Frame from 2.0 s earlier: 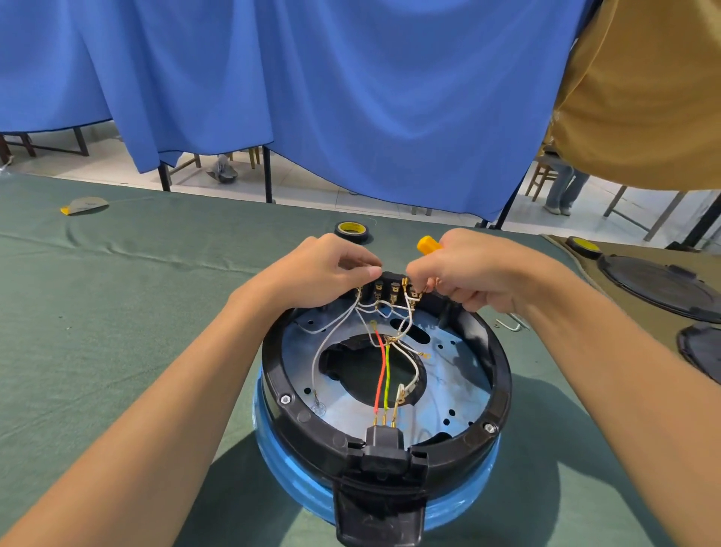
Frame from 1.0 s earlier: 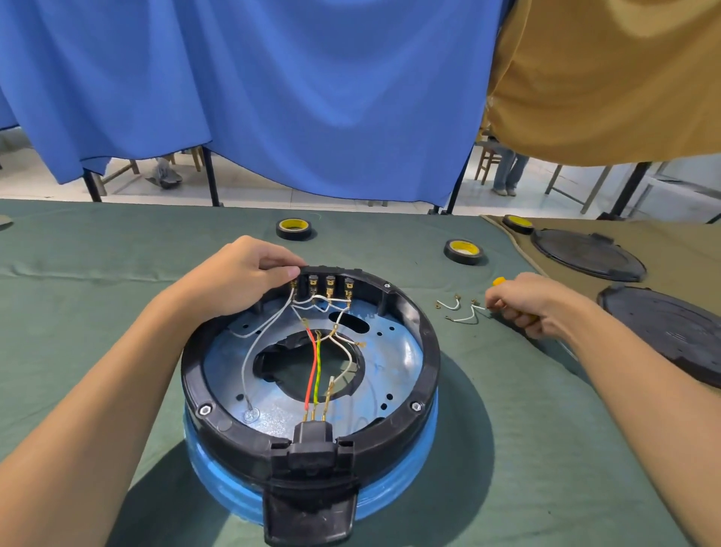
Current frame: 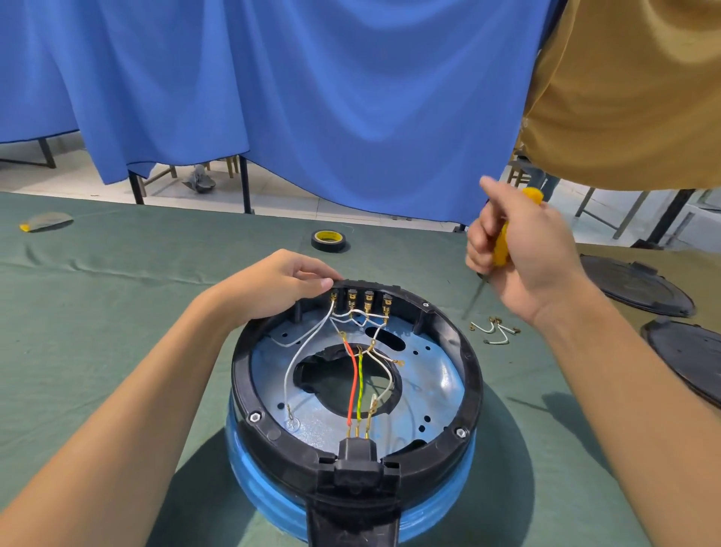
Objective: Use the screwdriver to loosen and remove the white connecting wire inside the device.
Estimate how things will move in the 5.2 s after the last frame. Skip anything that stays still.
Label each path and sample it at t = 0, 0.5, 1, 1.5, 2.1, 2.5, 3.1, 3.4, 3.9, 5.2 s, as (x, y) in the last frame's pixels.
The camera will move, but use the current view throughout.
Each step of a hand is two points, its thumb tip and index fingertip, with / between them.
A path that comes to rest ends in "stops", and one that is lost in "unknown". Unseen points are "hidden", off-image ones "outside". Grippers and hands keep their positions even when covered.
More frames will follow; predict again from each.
yellow-handled screwdriver: (501, 248) (389, 259) (393, 264) (391, 265) (380, 245) (394, 269) (393, 258) (390, 256) (393, 260) (399, 279)
right hand: (478, 182)/(496, 227) (372, 239)/(385, 265) (389, 246)/(399, 267) (388, 246)/(398, 268) (372, 243)/(392, 239) (385, 252)/(389, 277) (387, 249)/(401, 262) (383, 248)/(399, 260) (385, 248)/(404, 265) (385, 267)/(388, 283)

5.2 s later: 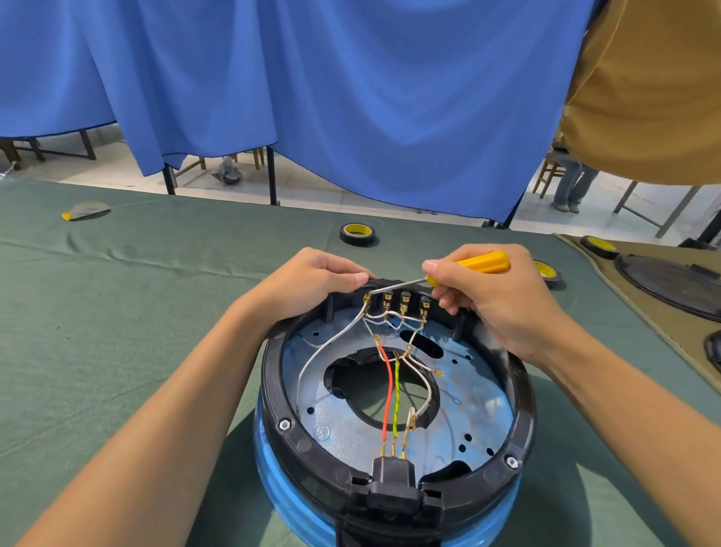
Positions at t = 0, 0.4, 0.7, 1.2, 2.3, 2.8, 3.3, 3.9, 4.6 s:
yellow-handled screwdriver: (439, 277) (435, 274) (417, 245) (417, 250) (424, 252) (413, 259) (502, 262) (512, 305) (520, 305)
long white wire: (317, 353) (317, 353) (317, 353) (317, 353) (317, 353) (317, 353) (317, 353) (344, 373) (395, 293)
left hand: (366, 277)/(381, 282) (366, 276)/(380, 281) (366, 274)/(381, 280) (365, 277)/(381, 279) (365, 277)/(382, 280) (365, 276)/(381, 280) (373, 268)/(368, 270) (378, 366)/(356, 339) (361, 287)/(352, 291)
right hand: (424, 264)/(427, 281) (422, 258)/(425, 281) (410, 238)/(428, 248) (407, 232)/(416, 256) (417, 235)/(429, 259) (405, 248)/(422, 262) (497, 238)/(504, 268) (485, 290)/(486, 287) (499, 286)/(495, 283)

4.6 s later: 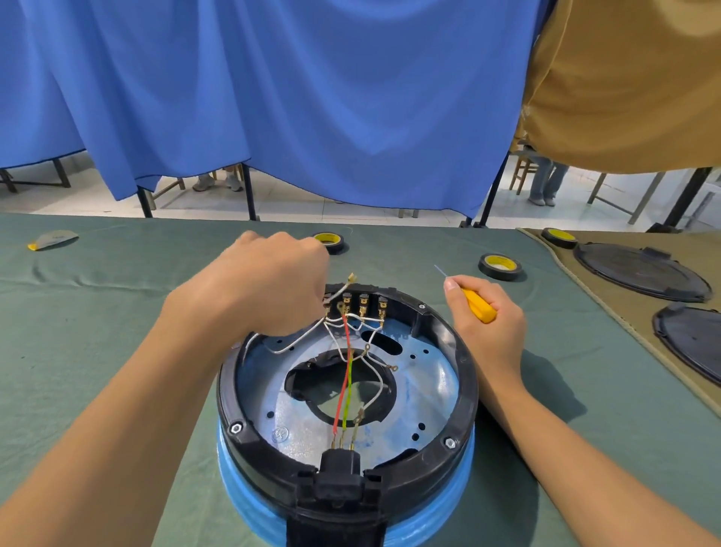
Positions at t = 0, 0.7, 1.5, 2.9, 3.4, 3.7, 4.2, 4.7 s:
yellow-handled screwdriver: (471, 298) (449, 250) (516, 311) (428, 292) (443, 292) (443, 294) (431, 282) (415, 262)
long white wire: (333, 295) (391, 227) (496, 337) (472, 359) stops
round blue and black cooker base: (347, 400) (347, 400) (346, 399) (350, 419) (353, 422) (352, 421) (351, 415) (352, 415)
left hand: (316, 293)/(308, 297) (387, 213)/(385, 223) (380, 295)/(365, 274) (357, 298)/(379, 292) (354, 295)/(375, 296) (356, 297)/(377, 294) (353, 296)/(376, 293) (352, 294)/(372, 289)
right hand: (451, 282)/(447, 279) (389, 231)/(398, 267) (504, 343)/(503, 349) (422, 271)/(431, 298) (445, 265)/(448, 298) (445, 265)/(447, 300) (431, 255)/(446, 285) (411, 237)/(436, 256)

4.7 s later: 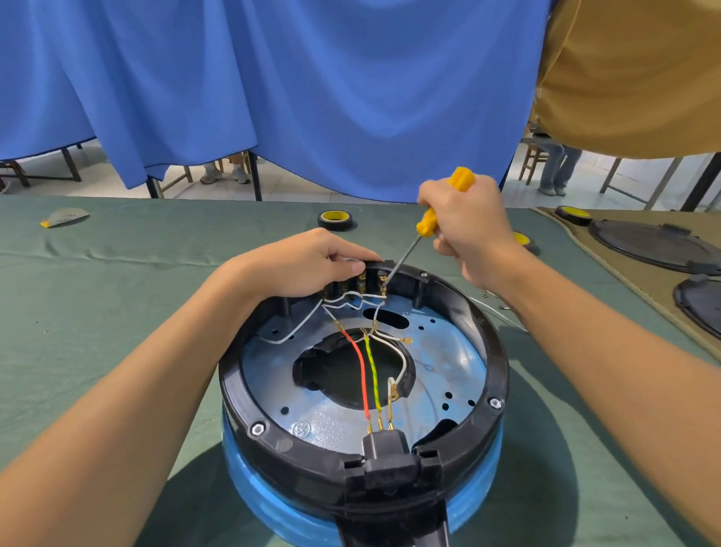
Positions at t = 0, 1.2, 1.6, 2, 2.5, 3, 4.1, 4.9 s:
yellow-handled screwdriver: (427, 224) (437, 256) (432, 248) (420, 253) (403, 225) (412, 227) (421, 249) (408, 228)
left hand: (362, 259)/(382, 256) (363, 261)/(383, 260) (360, 262)/(369, 269) (359, 262)/(370, 265) stops
right hand: (423, 199)/(449, 216) (427, 229)/(465, 244) (428, 209)/(437, 247) (415, 212)/(414, 251) (402, 202)/(422, 226) (407, 203)/(428, 221) (418, 216)/(417, 251) (405, 200)/(436, 220)

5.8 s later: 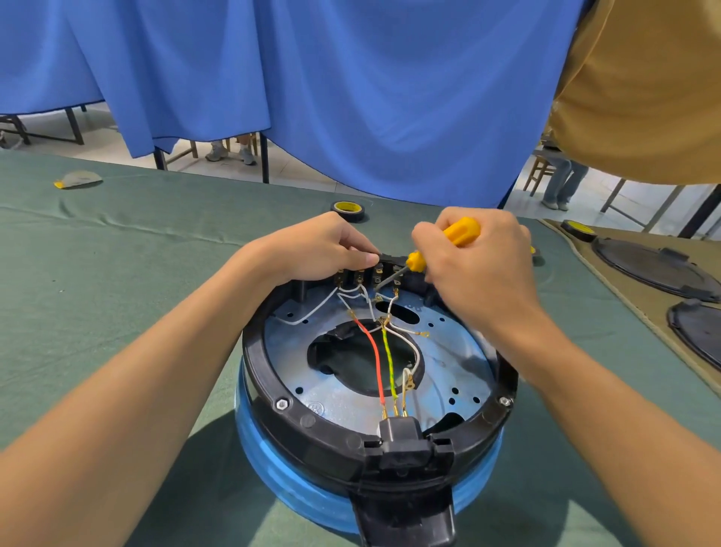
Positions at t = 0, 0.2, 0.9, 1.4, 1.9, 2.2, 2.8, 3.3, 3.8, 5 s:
yellow-handled screwdriver: (420, 259) (444, 242) (413, 246) (411, 224) (422, 242) (412, 224) (426, 257) (427, 243) (393, 249) (408, 243)
left hand: (376, 253)/(384, 257) (371, 254)/(377, 259) (366, 255)/(366, 260) (366, 254)/(367, 259) (365, 255)/(366, 259) (365, 255)/(367, 257) (365, 256)/(368, 257) (365, 256)/(369, 259) (351, 255)/(350, 260) (350, 255)/(349, 260)
right hand: (426, 226)/(446, 258) (445, 207)/(447, 243) (407, 213)/(414, 249) (411, 220)/(426, 215) (421, 221)/(424, 248) (412, 214)/(430, 214) (427, 227)/(430, 260) (433, 210)/(434, 246) (386, 210)/(394, 248) (406, 213)/(412, 245)

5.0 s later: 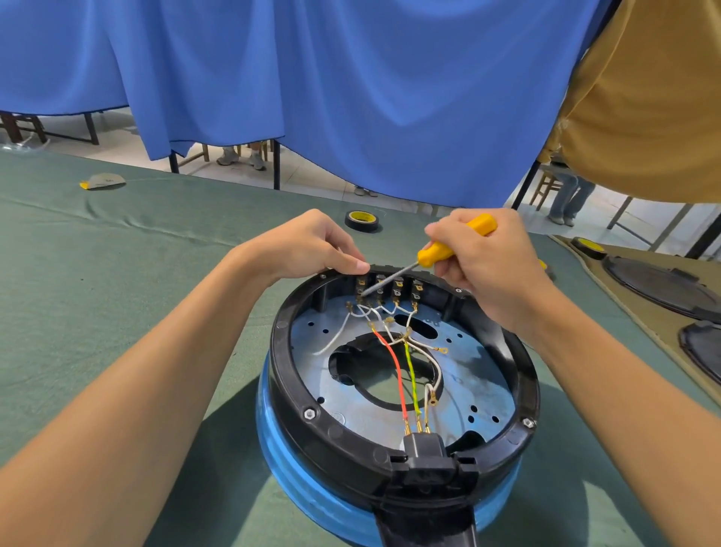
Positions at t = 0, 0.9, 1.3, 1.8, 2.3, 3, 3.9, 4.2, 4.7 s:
yellow-handled screwdriver: (429, 256) (396, 294) (389, 258) (587, 286) (585, 357) (614, 258) (479, 285) (472, 287) (443, 261)
branched white wire with brass terminals: (350, 312) (353, 313) (350, 293) (525, 310) (554, 367) (572, 364) hidden hidden hidden
round blue and black cooker base: (401, 385) (401, 385) (401, 385) (401, 385) (401, 385) (401, 385) (399, 405) stops
left hand: (370, 265)/(369, 270) (391, 262)/(387, 272) (383, 265)/(375, 284) (394, 258)/(394, 262) (402, 279)/(409, 271) (402, 273)/(409, 274) (407, 276)/(414, 277) stops
right hand: (428, 227)/(433, 258) (373, 311)/(405, 309) (380, 287)/(398, 285) (558, 312)/(581, 322) (566, 371)/(585, 372) (682, 152)/(586, 215) (488, 258)/(482, 291) (480, 258)/(474, 291) (443, 232)/(463, 246)

